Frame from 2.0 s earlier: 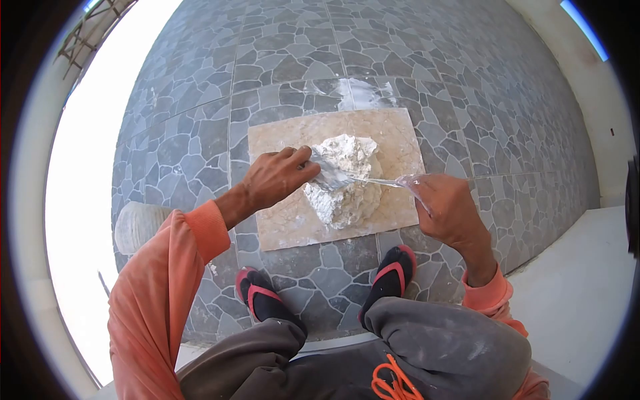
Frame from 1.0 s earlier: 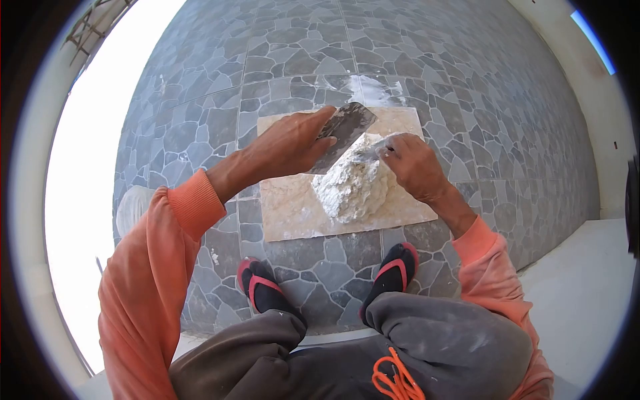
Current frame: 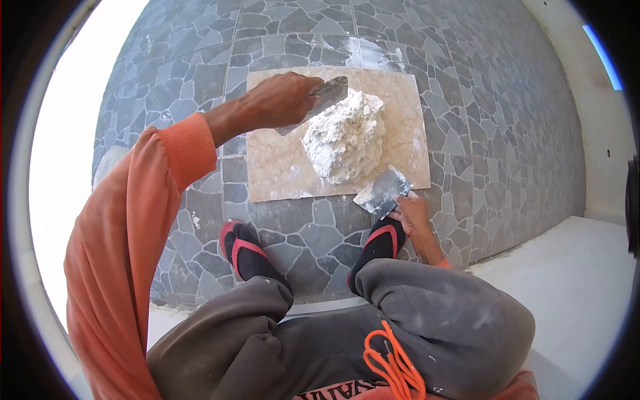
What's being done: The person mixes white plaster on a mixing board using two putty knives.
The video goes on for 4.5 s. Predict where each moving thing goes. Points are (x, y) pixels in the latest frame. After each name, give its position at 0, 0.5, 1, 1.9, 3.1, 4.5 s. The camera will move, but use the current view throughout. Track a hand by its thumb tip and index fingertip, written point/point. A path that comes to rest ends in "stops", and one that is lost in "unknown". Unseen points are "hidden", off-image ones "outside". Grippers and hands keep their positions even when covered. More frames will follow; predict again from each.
gray metal putty knife: (318, 102) (325, 114) (339, 120) (314, 96) (337, 89) (331, 88)
plaster-smeared putty knife: (384, 193) (355, 184) (357, 158) (403, 174) (374, 113) (347, 122)
left hand: (317, 99)/(318, 90) (324, 113)/(324, 102) (337, 120)/(335, 112) (311, 96)/(304, 95) (331, 97)/(325, 94) (329, 98)/(318, 96)
right hand: (396, 196)/(394, 188) (363, 190)/(365, 180) (366, 157)/(363, 145) (415, 176)/(411, 169) (389, 119)/(382, 108) (360, 121)/(357, 112)

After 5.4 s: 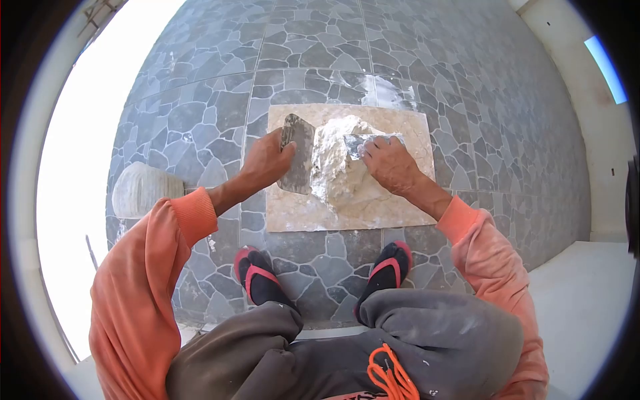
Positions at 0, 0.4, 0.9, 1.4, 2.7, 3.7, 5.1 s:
gray metal putty knife: (297, 154) (296, 167) (294, 167) (290, 165) (270, 185) (278, 187) (382, 137)
plaster-smeared putty knife: (366, 146) (371, 147) (369, 144) (349, 153) (358, 136) (363, 159) (389, 167)
left hand: (292, 143)/(288, 141) (290, 156)/(285, 156) (289, 157)/(285, 157) (285, 154)/(282, 149) (267, 177)/(264, 175) (274, 178)/(272, 176) (376, 152)/(373, 144)
right hand: (373, 162)/(373, 159) (388, 161)/(385, 159) (386, 157)/(384, 155) (358, 166)/(358, 166) (359, 160)/(364, 161) (369, 172)/(374, 174) (398, 162)/(392, 157)

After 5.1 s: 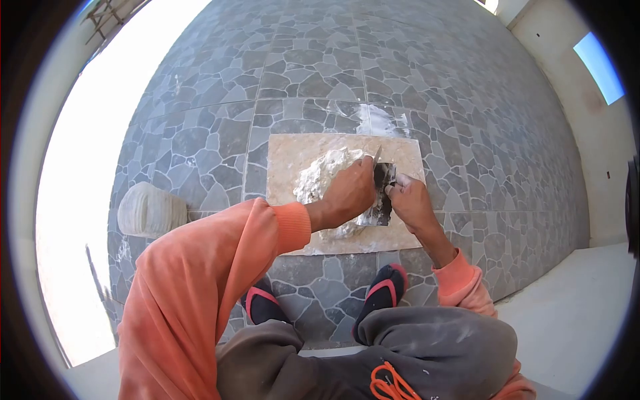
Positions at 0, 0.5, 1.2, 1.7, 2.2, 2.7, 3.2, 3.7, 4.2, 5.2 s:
gray metal putty knife: (374, 166) (363, 176) (357, 194) (262, 210) (262, 239) (269, 246) stops
plaster-smeared putty knife: (381, 194) (416, 178) (370, 181) (358, 178) (356, 175) (352, 185) (357, 174) (365, 176) (371, 167) (400, 174)
translucent ribbed plastic water container: (151, 211) (151, 211) (151, 211) (151, 211) (151, 211) (151, 211) (152, 213) (154, 212) (164, 225) (202, 217)
left hand: (368, 180)/(365, 173) (341, 183)/(345, 175) (329, 196)/(340, 190) (257, 207)/(250, 204) (255, 236)/(250, 237) (222, 238)/(208, 234) (156, 226)/(146, 224) (158, 222)/(155, 231) (159, 248)/(158, 252) (186, 253)/(175, 256)
right hand: (389, 189)/(384, 184) (433, 185)/(431, 179) (395, 190)/(380, 179) (382, 183)/(370, 178) (372, 180)/(368, 180) (371, 189)/(364, 178) (377, 180)/(373, 171) (381, 183)/(377, 174) (386, 176)/(382, 163) (406, 171)/(397, 161)

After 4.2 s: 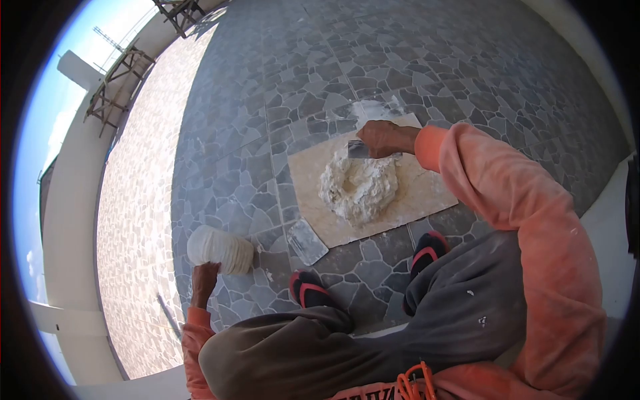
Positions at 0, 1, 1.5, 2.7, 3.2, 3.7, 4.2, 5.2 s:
plaster-smeared putty knife: (359, 149) (387, 145) (393, 145) (385, 158) (392, 150) (399, 145) stops
translucent ribbed plastic water container: (220, 251) (245, 232) (210, 264) (228, 242) (293, 204) (311, 191) (314, 186) (326, 174)
left hand: (217, 266)/(217, 270) (233, 255)/(225, 260) (204, 278)/(200, 285) (217, 262)/(210, 266) (276, 221)/(268, 219) (298, 198)/(293, 199) (301, 193)/(294, 193) (312, 180)/(304, 178)
right hand: (373, 151)/(368, 142) (389, 140)/(381, 135) (394, 133)/(389, 130) (389, 145)/(386, 144) (397, 138)/(390, 139) (404, 133)/(405, 133) (406, 136)/(401, 137) (406, 137)/(401, 138)

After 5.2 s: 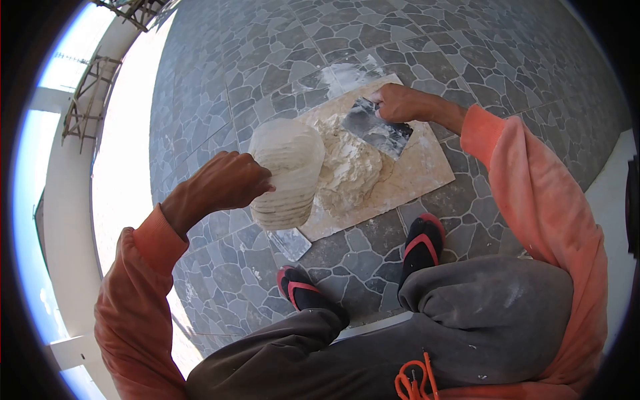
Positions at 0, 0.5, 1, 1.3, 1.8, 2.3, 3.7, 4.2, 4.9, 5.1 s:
gray metal putty knife: (290, 241) (290, 241) (290, 241) (290, 241) (290, 241) (290, 241) (287, 233) (226, 227) (243, 187) (251, 182)
plaster-smeared putty knife: (377, 128) (378, 129) (375, 131) (341, 139) (315, 161) (313, 146) (320, 151) (316, 136) (316, 153) (300, 150)
translucent ribbed plastic water container: (286, 174) (285, 169) (275, 162) (240, 172) (193, 218) (188, 256) (178, 265) stops
left hand: (267, 189)/(258, 187) (266, 181)/(257, 180) (254, 191)/(249, 189) (224, 206)/(220, 205) (189, 239)/(185, 248) (184, 276)/(184, 282) (289, 237)/(264, 238) (219, 231)/(225, 226) (228, 184)/(237, 184) (233, 178)/(243, 178)
right hand: (384, 111)/(379, 111) (384, 115)/(374, 114) (380, 117)/(371, 116) (363, 138)/(352, 132) (327, 174)/(326, 170) (324, 157)/(321, 154) (325, 164)/(327, 161) (320, 151)/(322, 149) (321, 161)/(323, 160) (307, 155)/(309, 154)

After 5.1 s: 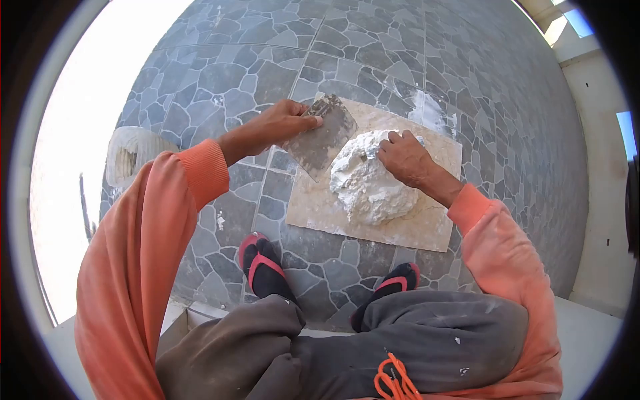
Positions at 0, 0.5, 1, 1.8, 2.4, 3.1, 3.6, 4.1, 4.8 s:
gray metal putty knife: (321, 137) (327, 138) (336, 144) (338, 157) (346, 160) (344, 161) (349, 163) (345, 161) (331, 150)
plaster-smeared putty knife: (385, 149) (399, 158) (417, 170) (434, 196) (414, 201) (443, 187) (415, 190) (407, 215) (430, 202)
left hand: (320, 122)/(319, 128) (324, 123)/(326, 131) (341, 129)/(335, 137) (341, 143)/(333, 151) (354, 147)/(346, 152) (350, 148)/(341, 153) (354, 149)/(344, 153) (351, 147)/(341, 151) (331, 138)/(324, 142)
right hand: (389, 160)/(389, 159) (411, 167)/(408, 166) (424, 178)/(417, 173) (437, 199)/(438, 194) (424, 183)/(420, 187) (450, 177)/(449, 169) (416, 190)/(417, 187) (411, 203)/(414, 201) (436, 198)/(436, 195)

